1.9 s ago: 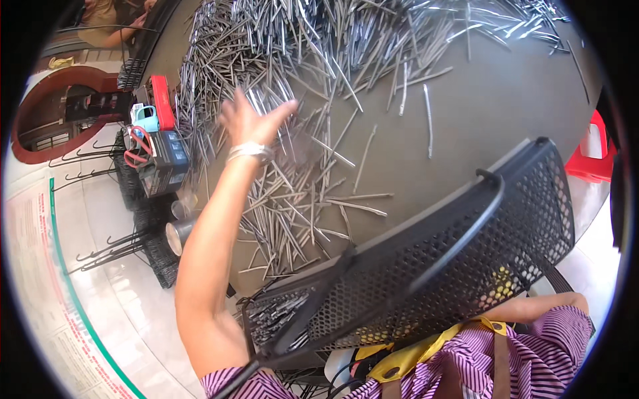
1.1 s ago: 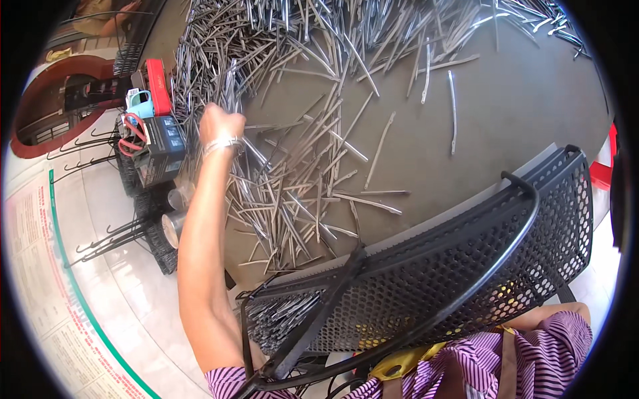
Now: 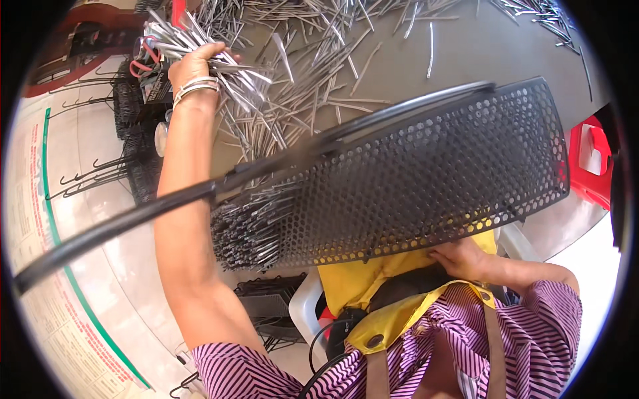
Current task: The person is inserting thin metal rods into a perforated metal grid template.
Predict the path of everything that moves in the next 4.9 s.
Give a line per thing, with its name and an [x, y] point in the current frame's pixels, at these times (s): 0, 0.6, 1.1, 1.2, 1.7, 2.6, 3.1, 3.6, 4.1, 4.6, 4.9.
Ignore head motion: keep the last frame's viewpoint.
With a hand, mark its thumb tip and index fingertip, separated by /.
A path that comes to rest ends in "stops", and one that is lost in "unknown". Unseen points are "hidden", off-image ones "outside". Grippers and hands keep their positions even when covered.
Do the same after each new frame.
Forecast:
bundle of thin metal rods: [208, 64] [118, 160] [326, 285] [359, 290] [372, 301] [368, 284] [356, 289] [361, 279] [352, 281] [354, 282] [350, 285]
few thin metal rods: hidden hidden hidden hidden hidden [378, 248] [287, 214] [260, 202] [255, 182] hidden hidden
left hand: [221, 42]/[219, 46] [102, 135]/[109, 135] [355, 297]/[346, 279] [383, 300]/[375, 282] [391, 301]/[387, 288] [386, 291]/[384, 269] [375, 295]/[371, 277] [380, 288]/[376, 269] [370, 288]/[365, 268] [370, 288]/[370, 267] [368, 293]/[366, 270]
right hand: [433, 255]/[428, 246] [429, 238]/[428, 234] [371, 304]/[373, 231] [363, 308]/[368, 226] [360, 307]/[347, 292] [388, 233]/[385, 230] [285, 200]/[286, 190] [253, 191]/[257, 181] [270, 179]/[267, 169] [266, 196]/[265, 175] [315, 276]/[324, 254]

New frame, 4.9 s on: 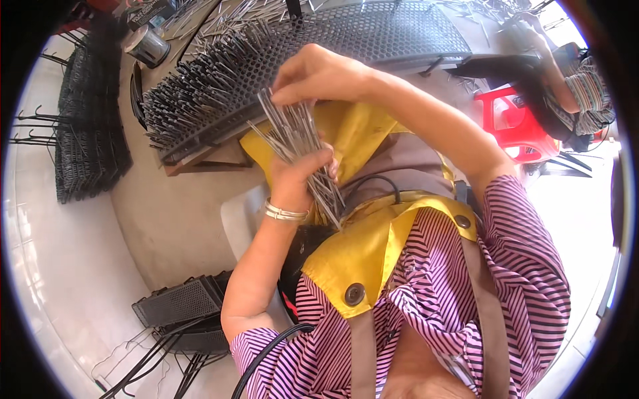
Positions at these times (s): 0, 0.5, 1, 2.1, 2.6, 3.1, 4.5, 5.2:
few thin metal rods: hidden [316, 117] [311, 73] [219, 48] [213, 51] hidden hidden hidden
few thin metal rods: hidden hidden hidden hidden hidden hidden [302, 49] [251, 42]
right hand: [275, 101]/[281, 99] [300, 86]/[305, 92] [315, 37]/[312, 44] [221, 29]/[226, 23] [221, 42]/[218, 40] [220, 54]/[215, 47] [310, 16]/[307, 10] [255, 22]/[253, 13]

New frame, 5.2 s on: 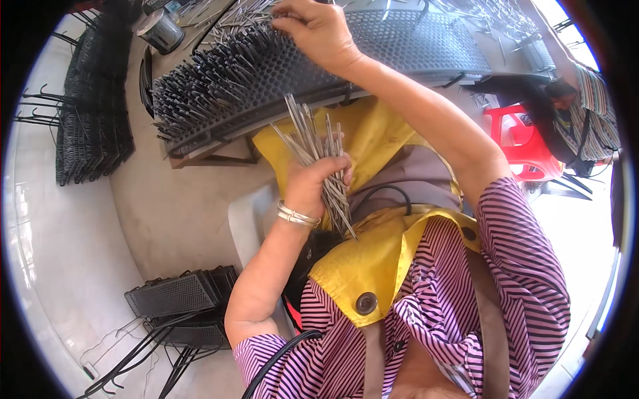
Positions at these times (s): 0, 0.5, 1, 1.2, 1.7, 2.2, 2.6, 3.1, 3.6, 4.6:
bundle of thin metal rods: [321, 160] [321, 161] [320, 160] [324, 164] [324, 165] [315, 165] [298, 164] [305, 163] [302, 165] [300, 172]
few thin metal rods: hidden hidden hidden [304, 123] [314, 68] [311, 49] [316, 77] [329, 119] [338, 123] [274, 40]
left hand: [344, 160]/[338, 139] [339, 159]/[338, 137] [338, 160]/[335, 136] [344, 164]/[342, 136] [344, 161]/[339, 138] [331, 154]/[326, 137] [312, 144]/[306, 135] [323, 149]/[317, 142] [316, 149]/[313, 146] [315, 159]/[309, 152]
right hand: [276, 18]/[274, 8] [258, 31]/[253, 26] [274, 58]/[274, 39] [287, 106]/[289, 98] [324, 30]/[320, 33] [329, 13]/[329, 16] [322, 35]/[322, 37] [316, 85]/[316, 84] [332, 88]/[333, 84] [278, 11]/[283, 8]

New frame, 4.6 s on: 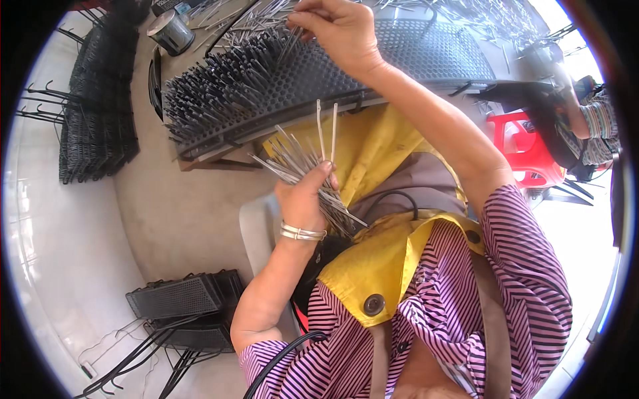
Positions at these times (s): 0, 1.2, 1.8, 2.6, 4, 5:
few thin metal rods: [326, 132] [328, 131] [328, 131] [333, 132] [284, 48] hidden
left hand: [327, 164]/[321, 158] [329, 162]/[325, 160] [329, 163]/[324, 160] [337, 166]/[332, 151] [339, 164]/[335, 156] [342, 165]/[338, 157]
right hand: [295, 17]/[299, 14] [260, 54]/[254, 47] [259, 68]/[253, 61] [332, 122]/[322, 109] [287, 22]/[292, 19] [272, 61]/[277, 48]

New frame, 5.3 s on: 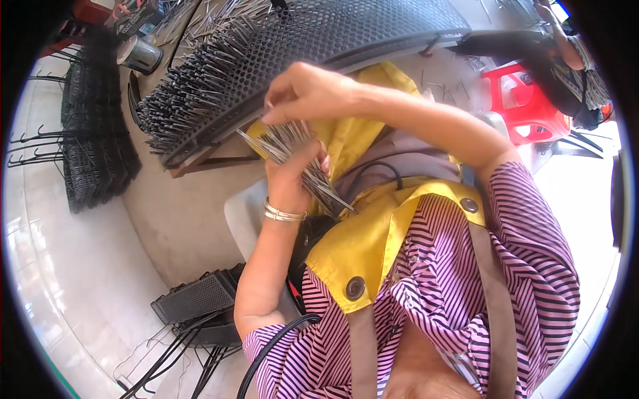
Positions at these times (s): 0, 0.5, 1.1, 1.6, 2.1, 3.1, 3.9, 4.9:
bundle of thin metal rods: [298, 160] [313, 162] [310, 158] [312, 156] stops
few thin metal rods: hidden [307, 118] [233, 56] [228, 50] [230, 51] [213, 70] [227, 66] hidden
left hand: [314, 145]/[312, 133] [336, 155]/[326, 139] [330, 149]/[324, 138] [332, 149]/[326, 138] stops
right hand: [268, 118]/[276, 108] [296, 95]/[297, 96] [233, 28]/[238, 25] [224, 31]/[231, 26] [228, 33]/[235, 28] [221, 62]/[221, 60] [236, 62]/[234, 48] [211, 66]/[206, 63]

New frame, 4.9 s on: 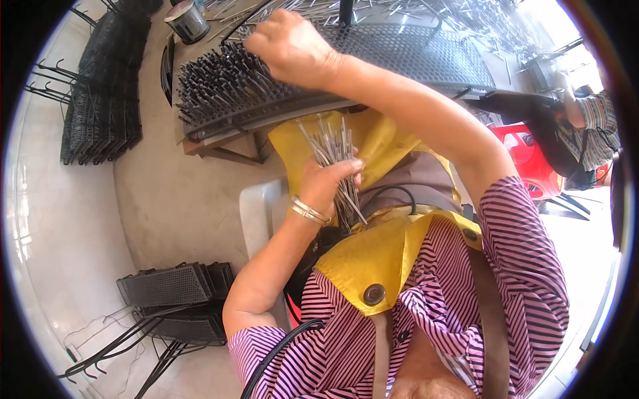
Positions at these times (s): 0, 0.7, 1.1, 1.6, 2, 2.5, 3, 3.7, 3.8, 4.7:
few thin metal rods: hidden hidden [348, 151] [340, 60] [301, 53] hidden hidden hidden hidden hidden
few thin metal rods: hidden hidden hidden hidden hidden hidden [344, 148] [309, 58] [299, 58] hidden
left hand: [359, 163]/[353, 153] [354, 165]/[349, 152] [356, 163]/[354, 152] [350, 160]/[344, 150] [351, 160]/[346, 151] [351, 158]/[345, 149] [343, 154]/[341, 147] [350, 155]/[346, 148] [350, 155]/[347, 148] unknown
right hand: [267, 54]/[264, 49] [333, 113]/[336, 103] [347, 130]/[349, 126] [359, 33]/[356, 32] [311, 33]/[311, 26] [292, 58]/[291, 49] [342, 128]/[344, 129] [324, 34]/[327, 29] [312, 35]/[316, 29] [268, 52]/[264, 47]

